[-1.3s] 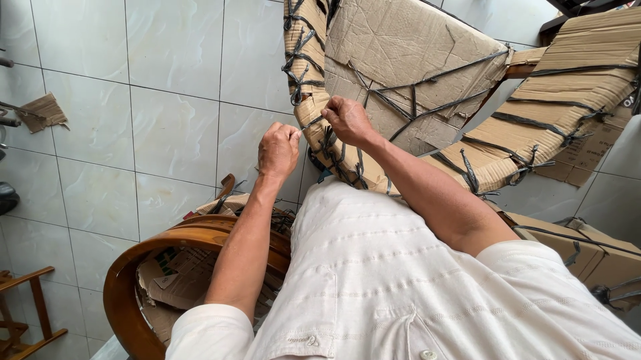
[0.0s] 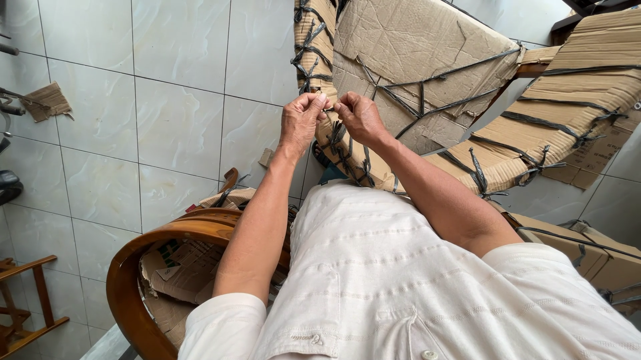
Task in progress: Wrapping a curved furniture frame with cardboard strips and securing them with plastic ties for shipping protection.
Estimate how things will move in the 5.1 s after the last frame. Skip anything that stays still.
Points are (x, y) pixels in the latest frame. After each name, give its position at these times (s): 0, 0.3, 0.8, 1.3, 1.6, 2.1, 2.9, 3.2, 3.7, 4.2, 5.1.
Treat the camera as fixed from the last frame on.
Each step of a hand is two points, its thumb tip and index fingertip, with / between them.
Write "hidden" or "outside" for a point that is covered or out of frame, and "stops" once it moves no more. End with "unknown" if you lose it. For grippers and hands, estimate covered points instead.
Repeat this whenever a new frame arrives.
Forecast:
left hand: (327, 96)/(329, 100) (330, 111)/(333, 105) (334, 112)/(334, 109) (324, 108)/(322, 107) (323, 113)/(316, 108) (317, 116)/(320, 111) (326, 105)/(327, 109) (326, 104)/(325, 112) (326, 107)/(323, 117) (322, 107)/(323, 108) (315, 107)/(312, 109)
right hand: (336, 105)/(337, 109) (334, 104)/(336, 108) (336, 100)/(331, 93) (336, 105)/(335, 112) (332, 116)/(332, 122) (325, 119)/(327, 123) (324, 103)/(314, 96) (326, 107)/(316, 102) (322, 105)/(310, 100) (322, 111)/(318, 109) (318, 108)/(312, 105)

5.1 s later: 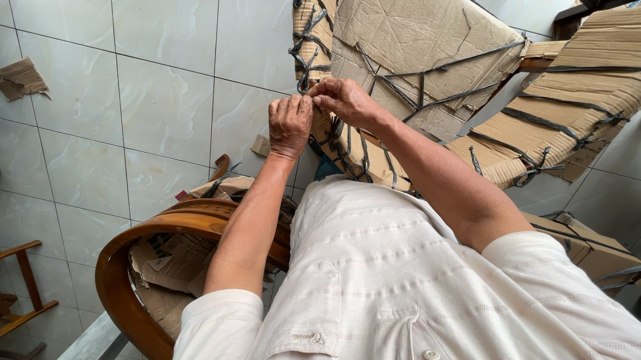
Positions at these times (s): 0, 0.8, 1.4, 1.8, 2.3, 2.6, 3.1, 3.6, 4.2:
cardboard-wrapped curved chair: (421, 101) (421, 101) (421, 101) (421, 101) (421, 101) (416, 102) (422, 104) (429, 106) (438, 105)
left hand: (310, 100)/(306, 102) (314, 103)/(308, 108) (313, 114)/(306, 123) (293, 145)/(286, 143) (254, 234)/(223, 226) (257, 229)/(230, 223) (251, 226)/(240, 220) (274, 203)/(258, 196) (332, 129)/(318, 123)
right hand: (313, 102)/(307, 98) (316, 100)/(318, 100) (323, 97)/(325, 103) (355, 84)/(354, 79) (396, 147)/(393, 145) (402, 149)/(398, 147) (541, 149)/(571, 151) (516, 149)/(527, 151) (509, 149)/(523, 150)

